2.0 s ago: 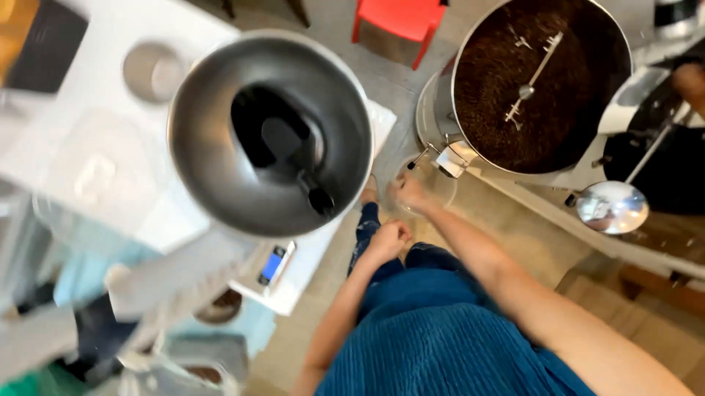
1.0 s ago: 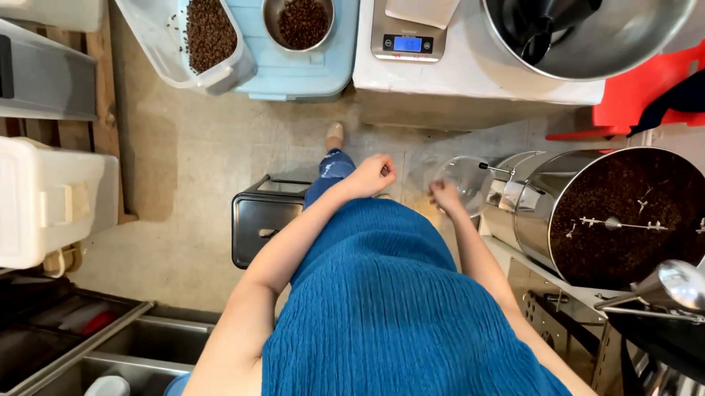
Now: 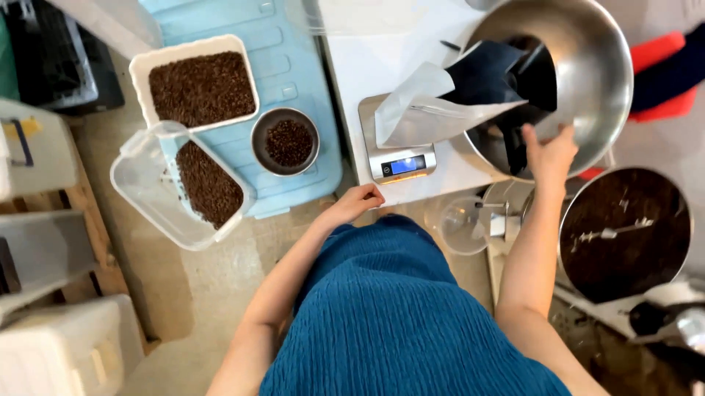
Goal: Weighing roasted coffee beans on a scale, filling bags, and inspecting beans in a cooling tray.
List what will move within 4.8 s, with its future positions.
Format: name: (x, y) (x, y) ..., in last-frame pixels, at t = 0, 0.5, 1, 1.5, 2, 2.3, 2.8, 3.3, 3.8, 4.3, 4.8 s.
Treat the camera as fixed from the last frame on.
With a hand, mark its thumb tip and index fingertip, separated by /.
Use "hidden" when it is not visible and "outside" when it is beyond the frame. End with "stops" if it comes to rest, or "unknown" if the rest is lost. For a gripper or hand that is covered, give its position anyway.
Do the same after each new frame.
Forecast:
black plastic funnel scoop: (529, 97) (539, 84) (516, 109) (158, 188) (102, 228) (58, 218) (35, 203) (0, 187) outside (60, 227) (62, 233)
clear plastic bin lid: outside outside outside outside outside outside outside outside outside outside (33, 395)
left hand: (381, 200)/(381, 202) (383, 189)/(387, 184) (343, 219)/(333, 209) (224, 259)/(233, 255) (126, 300)/(132, 294) (32, 306)/(36, 304) outside outside outside outside outside
right hand: (525, 126)/(560, 122) (533, 113)/(530, 123) (514, 151)/(472, 110) (197, 248)/(191, 246) (115, 265)/(131, 264) (56, 259)/(72, 251) (24, 243)/(36, 238) outside outside (39, 239)/(25, 230) (44, 239)/(28, 230)

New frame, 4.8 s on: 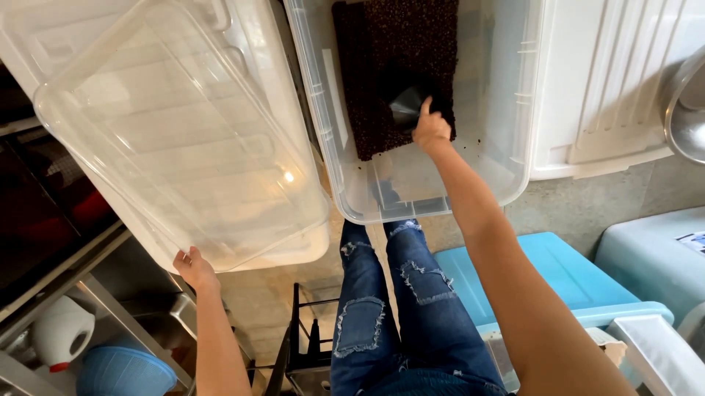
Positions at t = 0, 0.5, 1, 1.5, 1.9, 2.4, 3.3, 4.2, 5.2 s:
black plastic funnel scoop: (410, 101) (399, 120) (438, 125) (468, 222) outside outside outside outside outside
clear plastic bin lid: (178, 134) (177, 132) (190, 145) (190, 145) (190, 145) hidden hidden hidden hidden
left hand: (189, 244)/(178, 249) (202, 238)/(192, 240) (271, 205)/(267, 210) (397, 269)/(397, 215) outside/(463, 328) outside outside outside outside
right hand: (417, 127)/(431, 97) (436, 141)/(449, 130) (482, 173)/(475, 158) (466, 300)/(470, 266) outside outside outside outside outside

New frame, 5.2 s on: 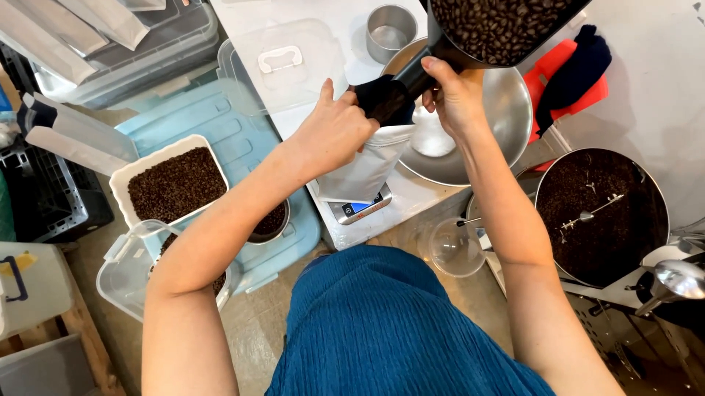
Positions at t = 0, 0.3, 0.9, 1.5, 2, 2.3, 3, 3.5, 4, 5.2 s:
black plastic funnel scoop: (485, 33) (481, 36) (468, 36) (458, 38) (453, 45) (450, 45) (447, 45) (453, 50) (478, 66) (514, 142)
white coffee pouch with dark lining: (372, 154) (372, 155) (366, 155) (363, 158) (364, 158) (365, 158) (364, 156) (363, 153) (356, 146) (354, 156)
left hand: (348, 135)/(357, 136) (344, 133)/(356, 138) (342, 134)/(356, 139) (343, 139)/(356, 139) (345, 140)/(357, 140) (349, 139)/(361, 138) (355, 142)/(359, 137) (355, 141)/(360, 136) (345, 136)/(353, 135) (350, 193)/(352, 190)
right hand: (424, 61)/(439, 56) (423, 61)/(436, 57) (411, 65)/(422, 63) (406, 65)/(422, 69) (402, 65)/(418, 73) (401, 68)/(418, 76) (398, 68)/(416, 74) (402, 65)/(415, 76) (505, 42)/(492, 58) (513, 158)/(490, 156)

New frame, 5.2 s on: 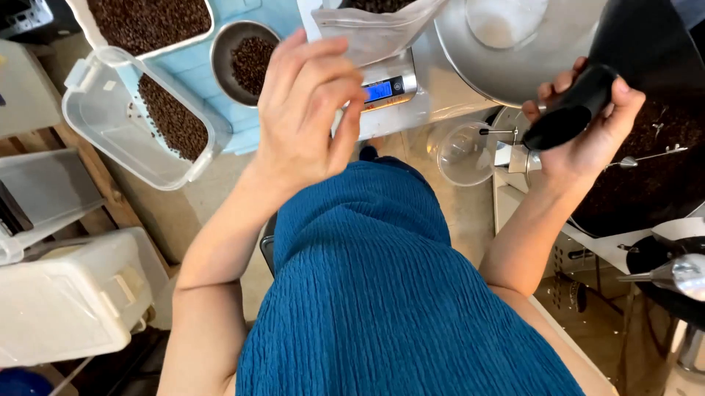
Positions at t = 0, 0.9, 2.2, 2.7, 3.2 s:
black plastic funnel scoop: (633, 55) (177, 59) outside (27, 191) outside
left hand: (356, 97)/(359, 90) (241, 169)/(235, 172) (47, 251)/(49, 249) (37, 257)/(38, 254) (13, 267)/(14, 265)
right hand: (616, 84)/(582, 67) (282, 185)/(231, 149) outside (24, 192)/(34, 172) outside

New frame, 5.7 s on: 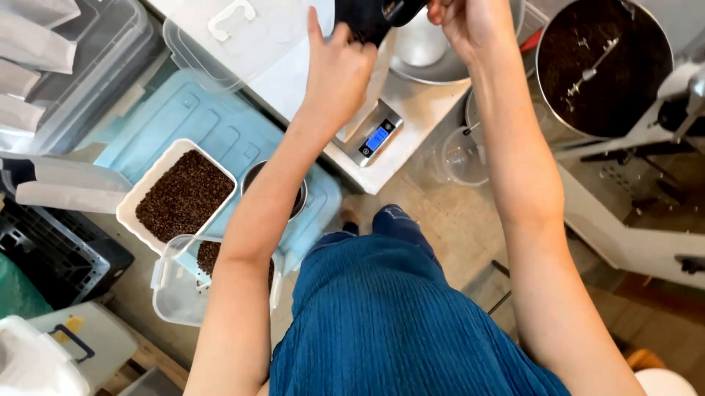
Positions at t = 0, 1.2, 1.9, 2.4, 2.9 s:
black plastic funnel scoop: hidden outside outside (472, 1) (476, 17)
white coffee pouch with dark lining: (370, 68) (377, 47) (381, 58) (393, 56) (399, 62)
left hand: (346, 67)/(358, 65) (343, 49)/(358, 62) (349, 40)/(360, 60) (385, 87)/(381, 40) (398, 89)/(388, 48)

